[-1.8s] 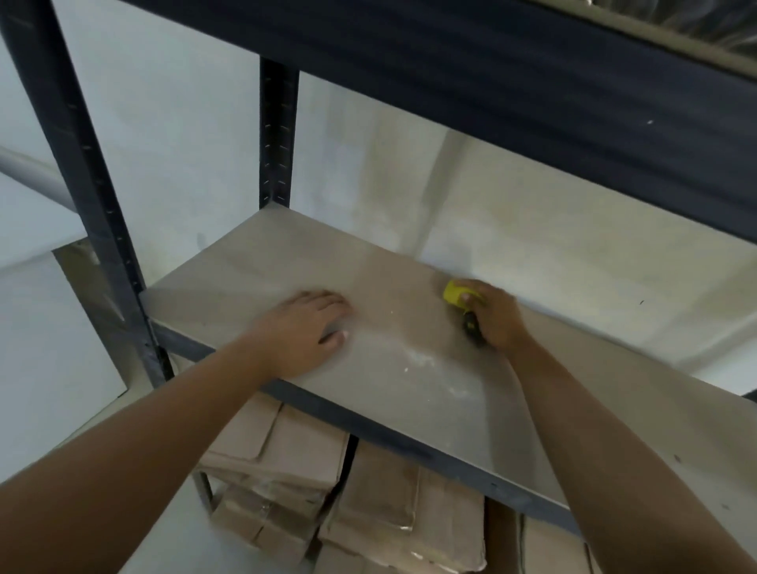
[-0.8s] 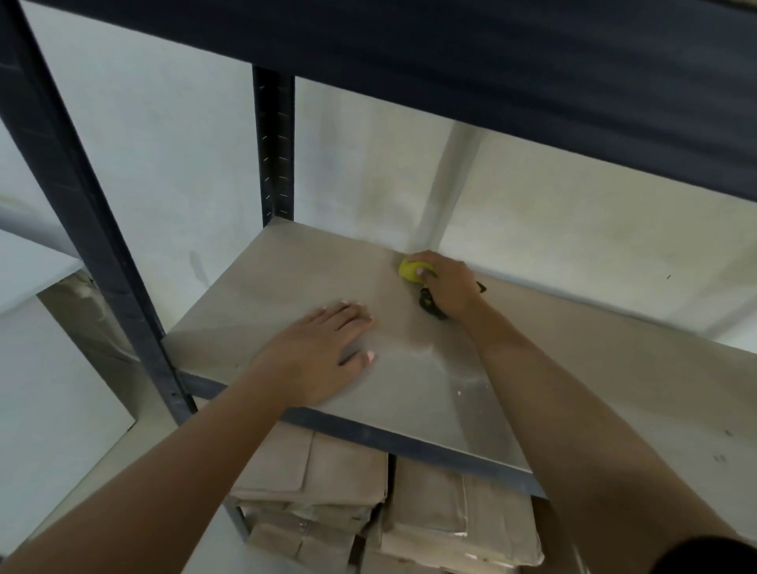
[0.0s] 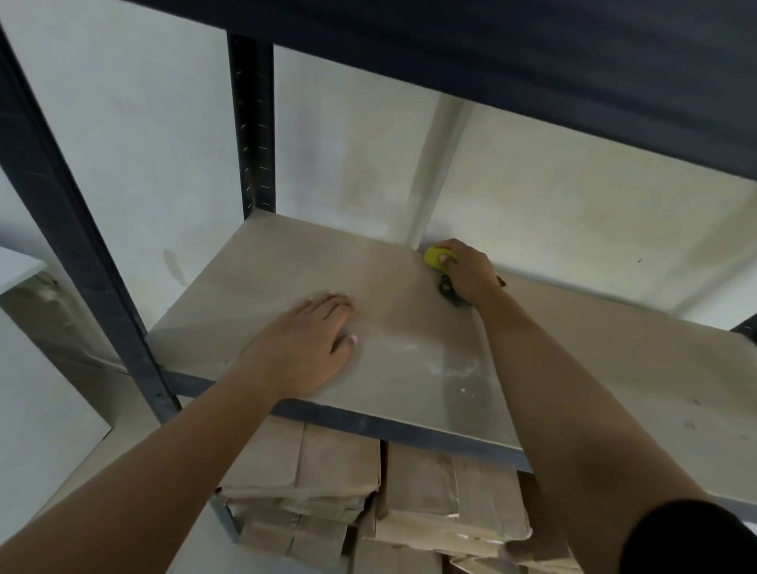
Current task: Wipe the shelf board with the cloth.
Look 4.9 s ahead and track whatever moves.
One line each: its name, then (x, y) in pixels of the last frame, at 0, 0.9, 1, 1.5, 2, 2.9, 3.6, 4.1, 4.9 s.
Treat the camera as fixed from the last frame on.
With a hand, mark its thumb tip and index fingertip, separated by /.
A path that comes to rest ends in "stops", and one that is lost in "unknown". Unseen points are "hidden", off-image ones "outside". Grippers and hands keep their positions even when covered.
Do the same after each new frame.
yellow cloth with dark backing: (442, 264) (547, 357) (554, 378) (523, 398) (471, 368) (409, 387) (434, 313) (401, 423) (441, 368)
left hand: (354, 332)/(357, 298) (352, 333)/(357, 303) (353, 334)/(357, 303) (352, 341)/(358, 308) (345, 343)/(355, 310) (340, 340)/(353, 315) (338, 334)/(353, 307) (334, 336)/(344, 306) (307, 355)/(316, 313)
right hand: (445, 256)/(438, 248) (552, 352)/(545, 339) (558, 373)/(555, 359) (545, 397)/(540, 381) (478, 360)/(471, 342) (411, 377)/(401, 359) (434, 308)/(435, 290) (396, 409)/(381, 389) (425, 397)/(440, 333)

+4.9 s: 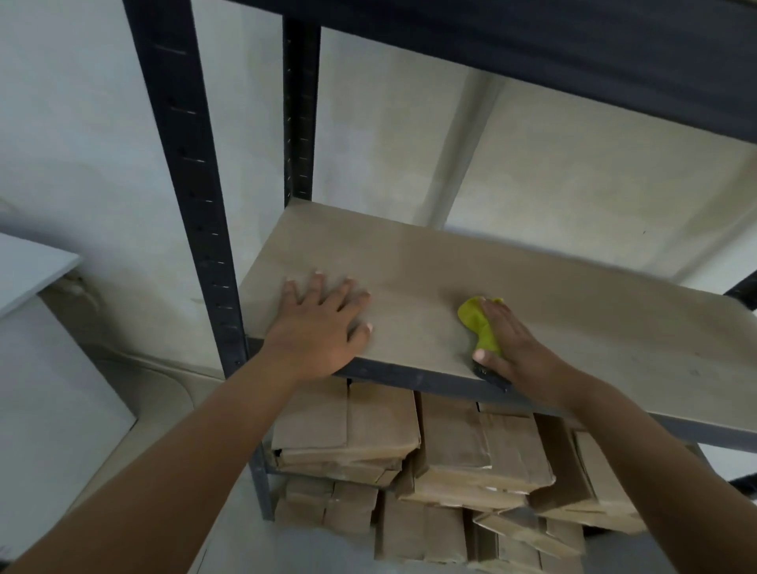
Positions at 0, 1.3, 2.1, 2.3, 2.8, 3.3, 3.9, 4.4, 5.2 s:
yellow cloth with dark backing: (481, 329) (488, 320) (466, 320) (468, 343) (452, 335) (378, 256) (394, 261) (389, 280) (302, 222)
left hand: (367, 321)/(367, 286) (367, 320)/(369, 284) (349, 350)/(349, 320) (346, 356)/(344, 329) (347, 344)/(342, 320) (359, 344)/(347, 317) (362, 337)/(338, 292) (366, 357)/(330, 318) (360, 354)/(332, 313)
right hand: (470, 353)/(478, 300) (497, 327)/(487, 304) (469, 314)/(467, 293) (470, 387)/(460, 311) (452, 370)/(447, 303) (363, 270)/(378, 234) (399, 269)/(385, 246) (388, 302)/(378, 259) (302, 236)/(292, 208)

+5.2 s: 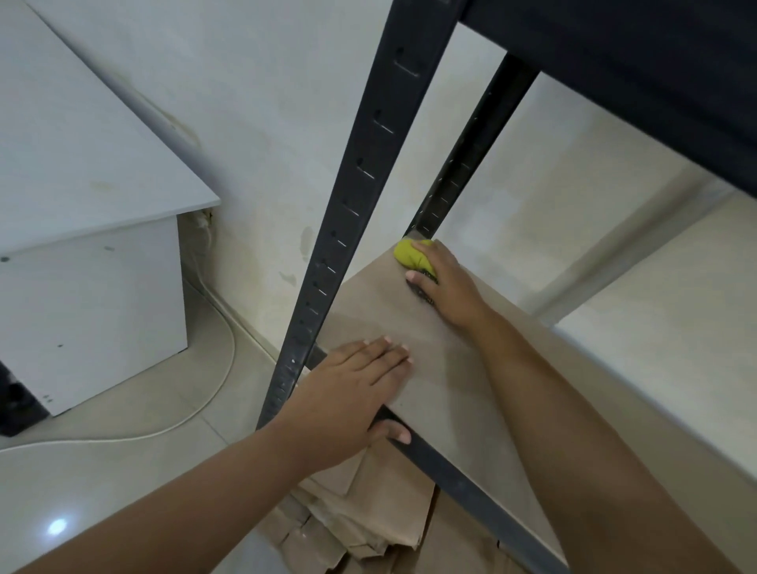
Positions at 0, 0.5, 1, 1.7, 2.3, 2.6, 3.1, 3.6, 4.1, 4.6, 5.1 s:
yellow cloth with dark backing: (414, 259) (408, 247) (407, 242) (414, 290) (455, 393) (446, 380) (414, 321) (400, 387) (392, 327) (376, 357) (378, 324)
left hand: (412, 427)/(402, 364) (412, 425)/(402, 368) (412, 427)/(404, 367) (409, 424)/(416, 358) (423, 340)/(428, 319) (496, 379)/(464, 357) (432, 337)/(403, 309) (400, 414)/(402, 379) (402, 338)/(389, 305) (370, 384)/(378, 340) (388, 327)/(372, 290)
right hand: (408, 272)/(411, 242) (405, 260)/(405, 231) (404, 255)/(404, 231) (410, 304)/(410, 275) (441, 424)/(457, 368) (490, 469)/(503, 396) (464, 484)/(477, 411) (463, 486)/(476, 412) (460, 484)/(476, 410) (462, 490)/(477, 412) (461, 482)/(476, 407)

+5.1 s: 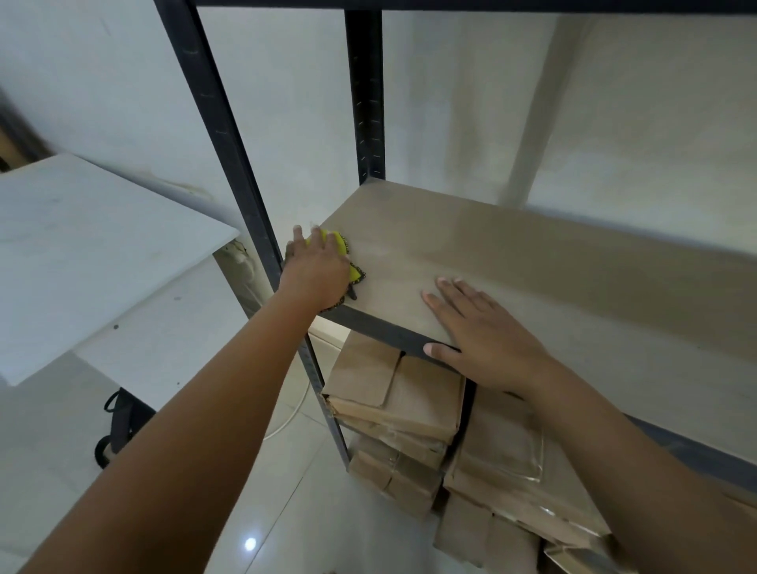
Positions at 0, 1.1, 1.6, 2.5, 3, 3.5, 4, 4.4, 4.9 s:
yellow cloth with dark backing: (339, 256) (338, 272) (340, 266) (337, 241) (340, 218) (349, 245) (358, 277) (365, 251) (378, 186)
left hand: (343, 253)/(327, 232) (329, 254)/(330, 261) (353, 247)/(341, 238) (338, 266)/(355, 245) (346, 236)/(359, 220) (346, 265)/(363, 245) (357, 300)/(370, 282) (369, 260)/(376, 239) (384, 194)/(388, 183)
right hand: (424, 342)/(424, 283) (424, 339)/(426, 282) (423, 338)/(425, 283) (423, 350)/(424, 290) (422, 344)/(424, 286) (424, 345)/(426, 286) (424, 339)/(426, 283) (421, 338)/(430, 279) (421, 336)/(438, 272)

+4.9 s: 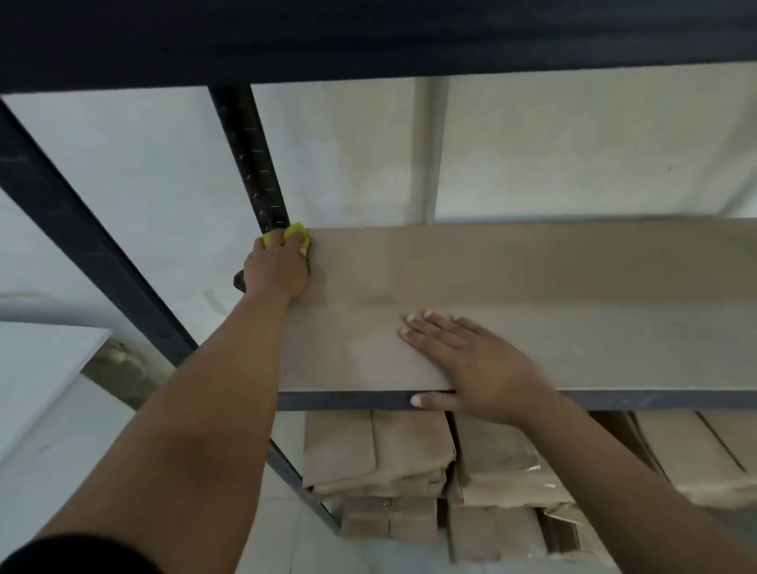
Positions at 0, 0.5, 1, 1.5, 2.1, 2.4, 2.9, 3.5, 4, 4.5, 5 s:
yellow cloth with dark backing: (289, 240) (323, 311) (421, 347) (393, 347) (593, 358) (430, 343) (369, 288) (351, 229) (421, 287) (332, 235) (305, 291)
left hand: (300, 248)/(298, 234) (332, 324)/(342, 299) (422, 370)/(442, 325) (313, 326)/(309, 301) (324, 340)/(311, 309) (310, 401)/(291, 376) (301, 392)/(302, 364) (302, 389)/(302, 365) (299, 391)/(300, 366) (302, 388)/(297, 358) (302, 387)/(295, 360)
right hand: (411, 396)/(400, 321) (413, 405)/(408, 325) (491, 315)/(474, 304) (338, 381)/(355, 347) (551, 369)/(573, 324) (387, 355)/(419, 304) (341, 304)/(364, 264) (341, 225)/(365, 225) (425, 311)/(406, 288) (330, 234)/(335, 215) (310, 299)/(292, 277)

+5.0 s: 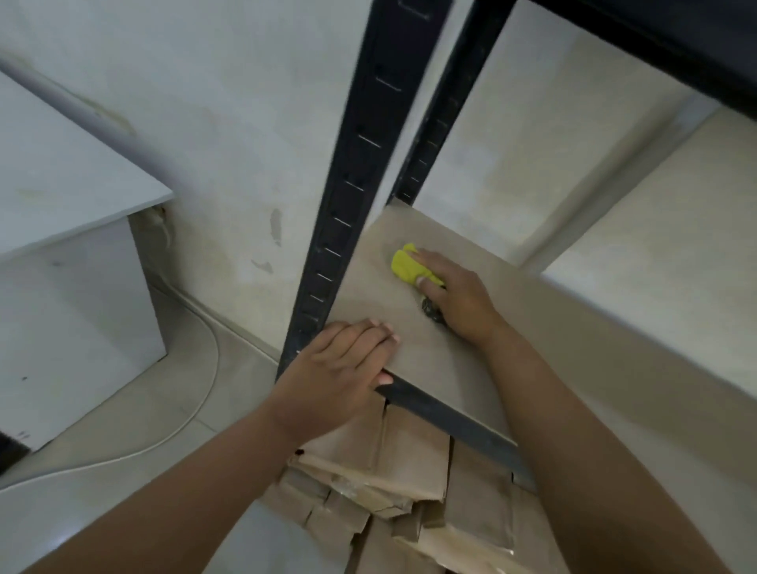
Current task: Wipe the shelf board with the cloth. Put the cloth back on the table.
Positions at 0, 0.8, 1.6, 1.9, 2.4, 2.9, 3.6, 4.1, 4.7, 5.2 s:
yellow cloth with dark backing: (415, 272) (554, 414) (656, 466) (585, 431) (703, 442) (543, 434) (525, 409) (502, 526) outside outside
left hand: (389, 362)/(384, 331) (405, 368)/(405, 343) (457, 324)/(464, 302) (479, 337)/(458, 300) (466, 334)/(472, 304) (453, 325)/(461, 305) (440, 347)/(444, 318) (462, 453)/(471, 434) outside outside
right hand: (417, 282)/(410, 252) (557, 431)/(563, 418) (673, 477)/(672, 465) (587, 440)/(577, 409) (720, 444)/(720, 430) (559, 451)/(547, 417) (489, 446)/(549, 386) (498, 568)/(516, 490) outside outside

